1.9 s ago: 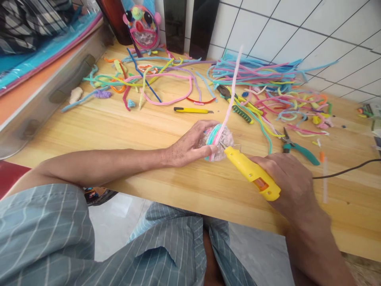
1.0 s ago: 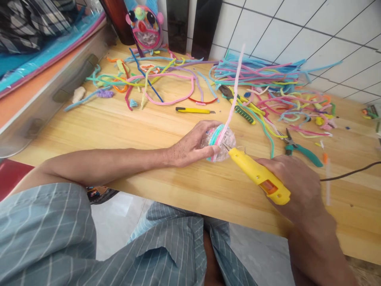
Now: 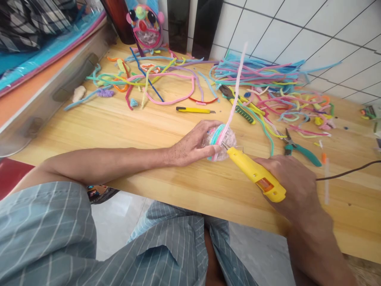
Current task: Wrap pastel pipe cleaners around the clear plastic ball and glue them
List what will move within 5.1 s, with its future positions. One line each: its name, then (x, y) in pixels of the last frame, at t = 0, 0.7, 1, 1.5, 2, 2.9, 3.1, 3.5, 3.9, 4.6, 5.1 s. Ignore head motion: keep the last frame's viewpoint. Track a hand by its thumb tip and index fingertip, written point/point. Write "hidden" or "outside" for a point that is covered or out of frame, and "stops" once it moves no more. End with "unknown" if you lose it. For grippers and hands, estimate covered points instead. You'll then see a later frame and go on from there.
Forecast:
right hand: (247, 170)/(251, 173) (253, 168)/(248, 165) (253, 169)/(251, 168) (254, 168)/(248, 165) (255, 168)/(249, 164) (255, 167)/(247, 167) (255, 166)/(248, 165) (255, 166)/(250, 169) (255, 166)/(249, 165) (255, 165)/(247, 163) (255, 166)/(244, 162)

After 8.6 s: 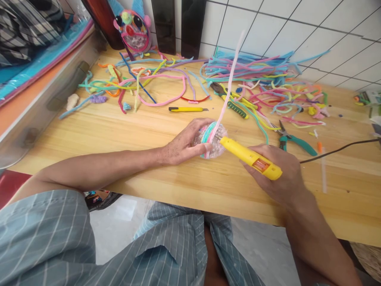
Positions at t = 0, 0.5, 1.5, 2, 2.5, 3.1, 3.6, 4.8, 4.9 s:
yellow hot glue gun: (251, 158) (253, 157) (250, 159) (250, 160) (252, 157) (252, 159) (253, 158) (363, 147) (361, 145)
light pink pipe cleaner: (229, 93) (229, 94) (224, 94) (226, 96) (228, 95) (226, 96) (226, 96) (224, 99) (223, 101)
right hand: (245, 160)/(241, 155) (244, 158)/(242, 153) (244, 160)/(241, 156) (244, 161)/(240, 157) (245, 159)/(243, 155) (244, 161)/(240, 154) (245, 161)/(242, 155) (349, 136)/(367, 157) (362, 137)/outside

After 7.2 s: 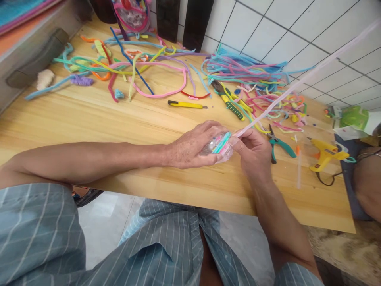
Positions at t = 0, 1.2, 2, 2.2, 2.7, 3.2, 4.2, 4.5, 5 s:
light pink pipe cleaner: (286, 95) (247, 104) (252, 93) (245, 96) (250, 91) (252, 92) (263, 101) (249, 111) (253, 108)
left hand: (218, 160)/(229, 137) (223, 143)/(223, 132) (219, 145)/(223, 130) (220, 147)/(224, 131) (219, 147)/(223, 132) (222, 147)/(223, 133) (220, 154)/(225, 136) (219, 153)/(225, 137) (226, 148)/(223, 136)
right hand: (224, 139)/(232, 140) (223, 144)/(230, 133) (214, 152)/(230, 131) (215, 152)/(230, 131) (214, 153)/(230, 132) (229, 142)/(227, 134) (223, 140)/(225, 140) (223, 141)/(226, 136) (225, 141)/(225, 136)

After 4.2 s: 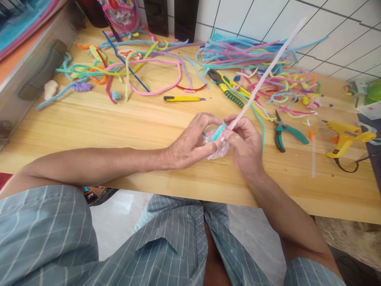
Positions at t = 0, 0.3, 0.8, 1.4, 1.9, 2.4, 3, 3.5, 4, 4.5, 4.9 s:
light pink pipe cleaner: (260, 82) (246, 95) (250, 91) (268, 101) (272, 98) (265, 99) (266, 100) (263, 99) (259, 102) (263, 105) (261, 106)
left hand: (219, 144)/(223, 126) (217, 144)/(223, 126) (224, 138)/(221, 126) (223, 149)/(226, 123) (219, 152)/(228, 126) (220, 153)/(228, 129) (219, 153)/(226, 127) (221, 153)/(225, 131) (222, 148)/(222, 126) (218, 153)/(224, 123) (220, 150)/(222, 124)

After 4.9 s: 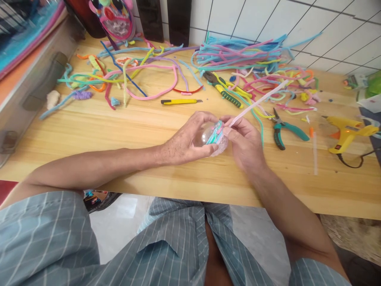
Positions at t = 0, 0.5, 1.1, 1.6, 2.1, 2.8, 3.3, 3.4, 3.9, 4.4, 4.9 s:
light pink pipe cleaner: (255, 105) (229, 93) (234, 86) (237, 81) (236, 95) (226, 97) (222, 107) (222, 107) (226, 109) stops
left hand: (217, 150)/(218, 124) (215, 134)/(207, 118) (216, 138)/(208, 119) (216, 140)/(208, 119) (215, 143)/(210, 120) (218, 136)/(211, 121) (216, 138)/(210, 121) (216, 139)/(211, 122) (215, 141)/(211, 120) (215, 141)/(211, 119) (215, 145)/(212, 119)
right hand: (220, 128)/(223, 127) (212, 138)/(221, 122) (206, 148)/(216, 125) (208, 149)/(213, 126) (208, 150)/(212, 122) (207, 149)/(210, 120) (207, 148)/(210, 119) (207, 148)/(210, 120) (207, 149)/(213, 120) (206, 149)/(214, 124) (208, 147)/(216, 121)

